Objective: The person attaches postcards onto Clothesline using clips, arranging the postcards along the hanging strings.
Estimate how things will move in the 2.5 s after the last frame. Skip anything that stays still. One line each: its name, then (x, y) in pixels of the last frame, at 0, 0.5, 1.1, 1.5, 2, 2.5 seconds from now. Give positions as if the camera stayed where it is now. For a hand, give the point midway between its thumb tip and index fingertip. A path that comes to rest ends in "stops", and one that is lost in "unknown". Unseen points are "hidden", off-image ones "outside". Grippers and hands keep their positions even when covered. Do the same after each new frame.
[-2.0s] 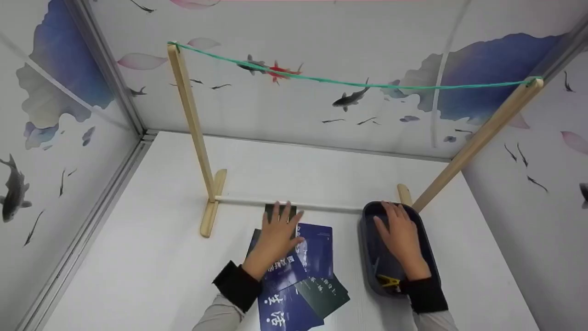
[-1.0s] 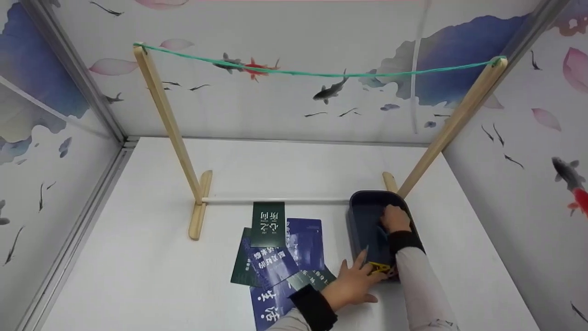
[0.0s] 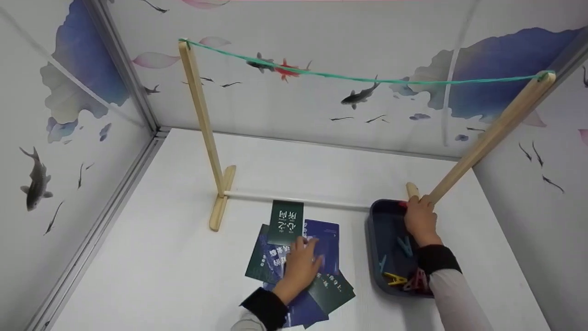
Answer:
dark green postcard with four large characters: (286, 222) (286, 224) (284, 228) (263, 206) (231, 177) (214, 100)
red clothespin: (403, 204) (350, 197) (340, 220) (314, 196) (265, 135) (214, 37)
left hand: (325, 249) (287, 230) (279, 238) (249, 206) (224, 154) (200, 76)
right hand: (414, 206) (355, 197) (338, 222) (313, 198) (264, 136) (217, 29)

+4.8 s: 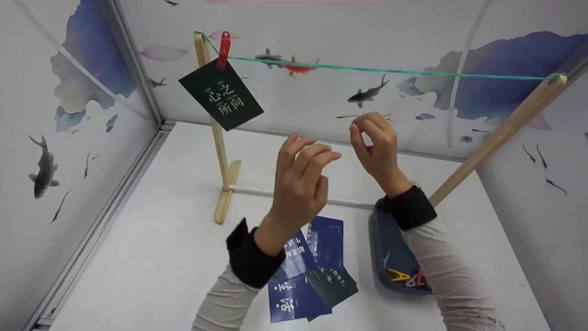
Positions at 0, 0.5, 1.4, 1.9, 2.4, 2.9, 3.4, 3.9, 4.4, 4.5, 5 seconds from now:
blue postcard with two lines of bold text: (296, 255) (296, 255) (296, 255) (296, 255) (296, 255) (296, 255) (291, 253) (293, 257) (299, 260) (296, 262) (293, 211)
light blue clothespin: hidden hidden hidden hidden (394, 212) (372, 191) (355, 200) (350, 209) (347, 211) (346, 209) (325, 173)
left hand: (330, 163) (390, 251) (401, 294) (403, 300) (398, 289) (320, 240) (285, 239) (285, 233) (296, 247) (297, 249) (286, 204)
right hand: (358, 132) (401, 175) (407, 236) (406, 238) (395, 212) (374, 191) (358, 199) (353, 209) (348, 211) (347, 210) (331, 167)

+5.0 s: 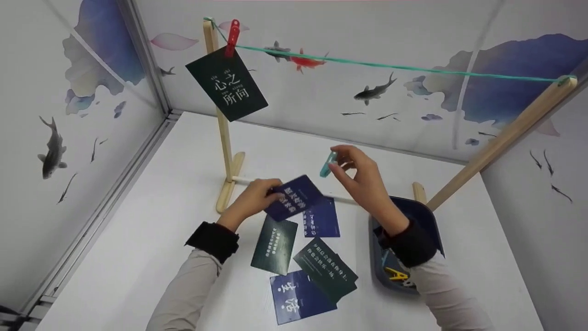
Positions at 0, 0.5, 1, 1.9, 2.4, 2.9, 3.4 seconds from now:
blue postcard with two lines of bold text: (294, 198) (269, 126) (257, 102) (249, 96) (252, 93) (259, 96) hidden
light blue clothespin: (328, 165) (302, 99) (280, 38) (268, 47) (267, 49) (268, 51) hidden
left hand: (288, 195) (265, 131) (255, 109) (253, 105) (257, 101) (264, 107) unknown
right hand: (334, 159) (309, 94) (288, 35) (276, 32) (274, 34) (271, 37) unknown

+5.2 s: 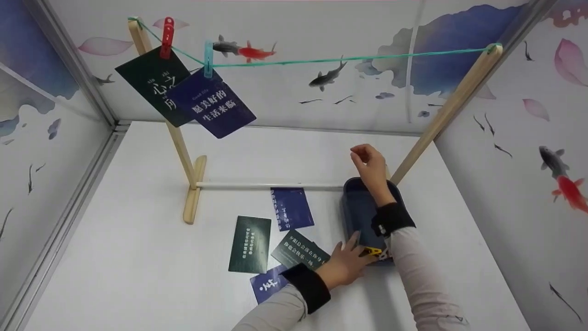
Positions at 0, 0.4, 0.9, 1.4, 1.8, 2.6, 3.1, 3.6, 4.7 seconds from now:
dark green postcard with small text: (250, 245) (250, 245) (250, 245) (250, 245) (250, 245) (252, 244) (249, 253) (240, 236) (245, 153)
red clothespin: hidden (391, 250) (391, 250) (384, 243) (365, 216) (334, 196) (325, 192) (318, 186) (295, 136)
left hand: (375, 266) (370, 264) (371, 263) (371, 263) (369, 251) (262, 223) (249, 234) (241, 215) (250, 146)
right hand: (355, 153) (379, 189) (392, 236) (386, 242) (371, 220) (338, 200) (330, 194) (320, 180) (299, 139)

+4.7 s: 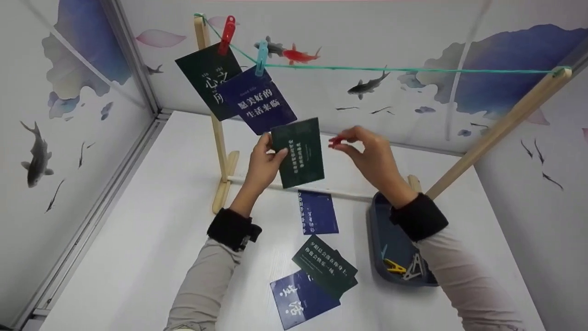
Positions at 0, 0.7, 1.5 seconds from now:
dark green postcard with small text: (298, 153) (291, 108) hidden
red clothespin: (336, 142) (313, 61) hidden
left hand: (288, 147) (277, 106) unknown
right hand: (340, 145) (321, 52) unknown

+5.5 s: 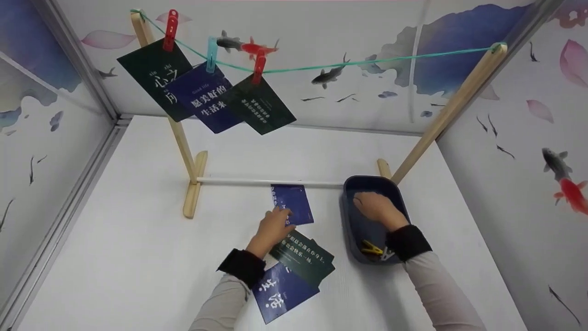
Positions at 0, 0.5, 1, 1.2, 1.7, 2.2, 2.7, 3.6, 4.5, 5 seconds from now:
dark green postcard with two long text lines: (301, 257) (300, 255) (287, 251) (277, 242) (280, 193) (291, 122) (299, 107) (305, 108) (294, 109) (294, 109)
light blue clothespin: hidden (329, 192) (318, 189) (315, 188) (318, 124) (317, 68) (308, 58) (307, 64) (306, 73) (306, 73)
left hand: (300, 223) (290, 246) (274, 242) (269, 228) (272, 183) (282, 114) (286, 97) (289, 104) (292, 158) (329, 200)
right hand: (359, 204) (327, 188) (315, 185) (310, 181) (321, 122) (320, 63) (313, 46) (307, 52) (344, 90) (367, 159)

